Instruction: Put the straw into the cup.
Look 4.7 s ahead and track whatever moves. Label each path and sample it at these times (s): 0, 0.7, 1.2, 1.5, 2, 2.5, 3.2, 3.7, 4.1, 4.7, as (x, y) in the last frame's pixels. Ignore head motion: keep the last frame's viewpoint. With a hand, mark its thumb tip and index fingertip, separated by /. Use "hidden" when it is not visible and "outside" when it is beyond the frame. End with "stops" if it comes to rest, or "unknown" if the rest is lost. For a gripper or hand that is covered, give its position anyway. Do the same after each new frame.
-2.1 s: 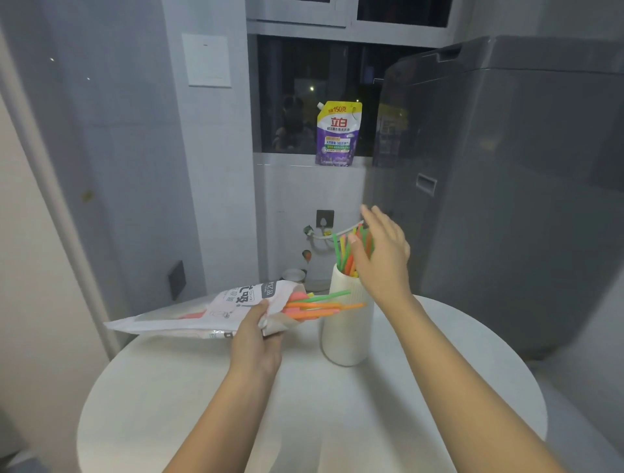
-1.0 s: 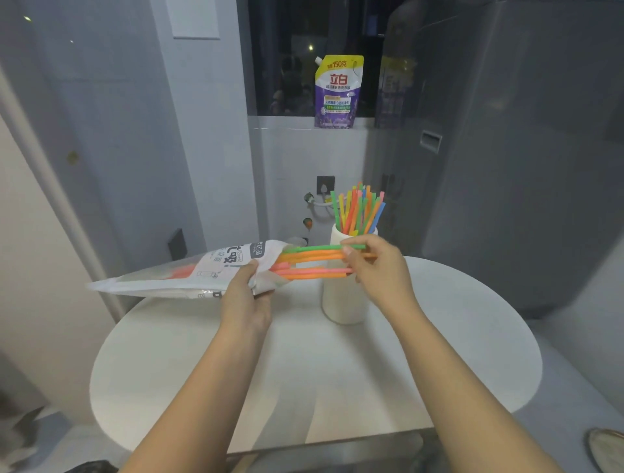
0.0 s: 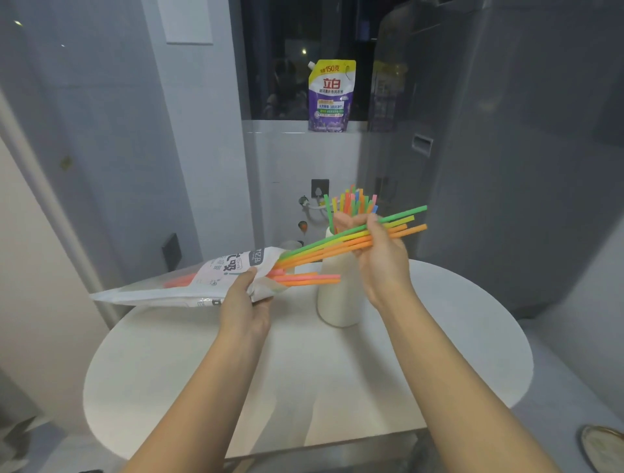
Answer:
bunch of green, orange and yellow straws: (351, 238) (400, 147) (388, 134) (395, 129) (388, 133) (384, 146) (372, 166) (361, 185) (358, 204) (355, 211)
right hand: (365, 215)/(343, 222) (421, 95)/(410, 87) (403, 72)/(392, 76) (411, 64)/(401, 69) (402, 64)/(395, 70) (390, 80)/(383, 86) (378, 110)/(370, 119) (354, 154)/(347, 171) (347, 189)/(357, 189) (349, 184)/(362, 153)

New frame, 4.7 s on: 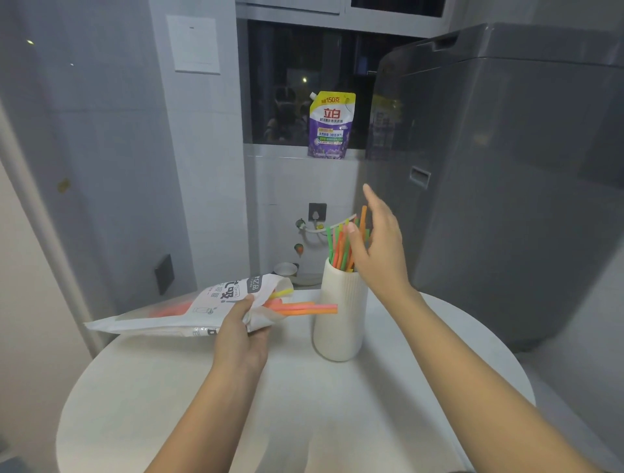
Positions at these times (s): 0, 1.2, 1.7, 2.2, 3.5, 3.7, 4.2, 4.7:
white plastic straw bag: (199, 309) (201, 297) (180, 306) (189, 303) (185, 311) (185, 312) (198, 316) (198, 312)
bunch of pink and orange straws: (302, 308) (298, 312) (294, 300) (311, 305) (320, 298) (335, 290) (381, 212) (409, 172)
left hand: (258, 293)/(249, 284) (260, 290)/(256, 280) (245, 291)/(231, 284) (254, 292)/(240, 281) (248, 295)/(243, 287) (250, 297)/(244, 290) (258, 299)/(254, 293) (257, 295)/(248, 286)
right hand: (350, 217)/(364, 186) (296, 316)/(296, 305) (319, 294)/(319, 290) (303, 299)/(306, 298) (319, 278)/(298, 276) (338, 265)/(310, 279) (392, 157)/(389, 201) (419, 112)/(413, 147)

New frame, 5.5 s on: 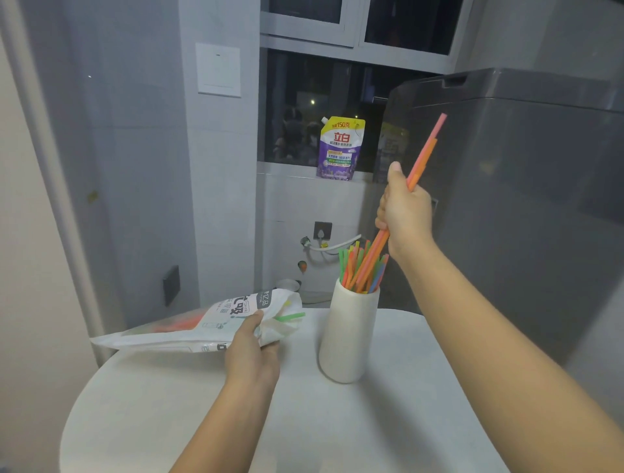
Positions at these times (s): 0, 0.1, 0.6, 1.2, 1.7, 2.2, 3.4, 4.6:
white plastic straw bag: (207, 326) (206, 325) (208, 323) (213, 321) (223, 297) (221, 261) (209, 308) (213, 320)
bunch of pink and orange straws: (395, 210) (383, 224) (365, 256) (347, 280) (361, 272) (361, 272) hidden hidden
bunch of pink, yellow and orange straws: hidden hidden hidden hidden (199, 281) (216, 242) (322, 291) (386, 237)
thick pink straw: hidden hidden hidden hidden hidden hidden (291, 306) (276, 314)
left hand: (267, 310)/(255, 301) (267, 310)/(255, 301) (266, 308)/(253, 300) (268, 306)/(257, 294) (274, 295)/(269, 279) (290, 302)/(277, 278) (266, 300)/(260, 286) (264, 313)/(262, 296)
right hand: (393, 163)/(384, 191) (381, 182)/(374, 211) (358, 223)/(357, 235) (342, 246)/(344, 235) (329, 292)/(318, 281) (320, 307)/(297, 318) (355, 283)/(352, 276) (426, 173)/(418, 193)

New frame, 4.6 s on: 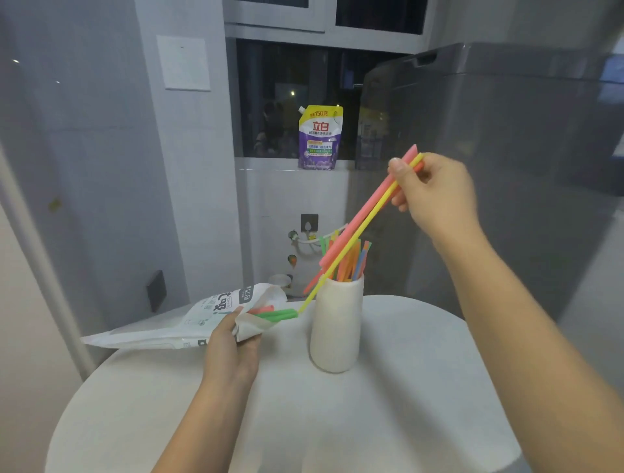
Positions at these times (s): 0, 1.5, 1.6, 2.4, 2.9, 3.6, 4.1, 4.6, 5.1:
bunch of pink, yellow and orange straws: (363, 222) (399, 179) (389, 185) (381, 214) (392, 205) (363, 221) (360, 204) (357, 222) (352, 255)
left hand: (247, 310)/(244, 293) (250, 311)/(251, 297) (250, 311)/(251, 297) (252, 310)/(253, 294) (258, 311)/(260, 297) (254, 311)/(257, 297) (256, 311)/(257, 297) (252, 310)/(247, 291) (252, 310)/(250, 292)
right hand: (397, 153)/(391, 175) (420, 94)/(428, 117) (403, 106)/(413, 128) (411, 147)/(409, 154) (419, 139)/(412, 140) (354, 174)/(367, 176) (347, 153)/(360, 154) (344, 183)/(356, 191) (341, 236)/(356, 246)

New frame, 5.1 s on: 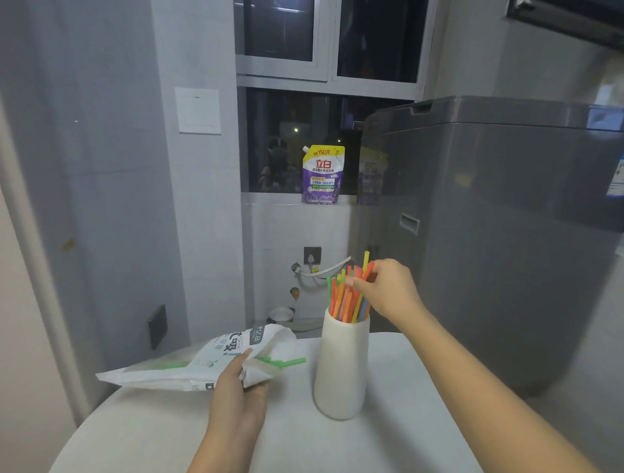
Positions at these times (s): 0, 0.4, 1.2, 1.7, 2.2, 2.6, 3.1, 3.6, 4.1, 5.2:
white plastic straw bag: (205, 363) (206, 362) (204, 345) (202, 298) (175, 342) (175, 352) (174, 356) (181, 362) (179, 365) (163, 362)
bunch of pink, yellow and orange straws: (357, 295) (343, 305) hidden hidden hidden hidden hidden hidden hidden hidden
thick pink straw: hidden hidden hidden (210, 293) (288, 340) (298, 333) (316, 322) (390, 250) (408, 242) (356, 295)
thin green straw: hidden hidden hidden hidden hidden (298, 325) (300, 318) (350, 289) (381, 291) (356, 381)
left hand: (256, 352)/(254, 332) (258, 350)/(259, 335) (262, 339)/(258, 321) (274, 338)/(264, 315) (242, 334)/(230, 315) (241, 338)/(229, 320) (239, 339)/(235, 325) (242, 349)/(244, 338) (243, 352)/(245, 344) (230, 347)/(229, 338)
right hand: (345, 276)/(360, 286) (344, 277)/(340, 258) (313, 334)/(303, 323) (310, 350)/(293, 369) (307, 340)/(301, 336) (331, 326)/(330, 321) (355, 303)/(338, 302) (407, 221)/(401, 230) (420, 210)/(409, 208) (348, 286)/(350, 281)

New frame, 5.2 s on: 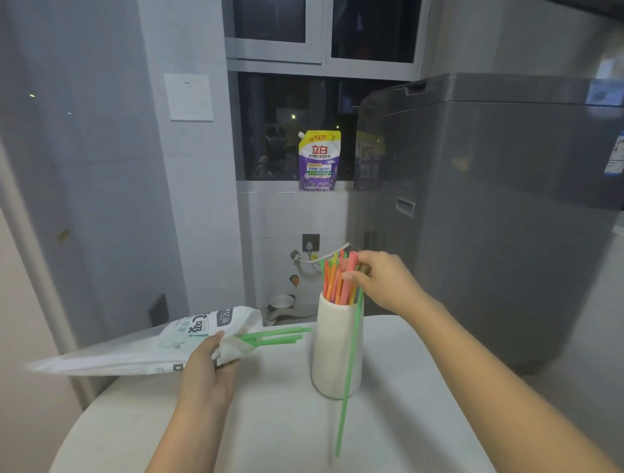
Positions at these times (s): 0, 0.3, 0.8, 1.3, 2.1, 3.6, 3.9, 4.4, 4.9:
white plastic straw bag: (161, 347) (161, 348) (158, 348) (162, 347) (166, 345) (176, 343) (185, 341) (187, 340) (188, 322)
thin green straw: (350, 361) (347, 345) (346, 362) (378, 245) (367, 235) (332, 275) (333, 270) hidden hidden
left hand: (227, 332)/(225, 323) (226, 330)/(219, 317) (225, 330)/(222, 319) (228, 329)/(223, 318) (233, 330)/(231, 323) (237, 330)/(234, 319) (245, 329)/(241, 318) (249, 328)/(244, 313) (248, 319)/(240, 301)
right hand: (341, 269)/(344, 265) (347, 263)/(341, 238) (344, 284)/(340, 259) (393, 160)/(386, 154) (374, 154)/(372, 155) (338, 276)/(338, 245) (334, 274)/(334, 247) (328, 262)/(326, 247) (298, 330)/(296, 313)

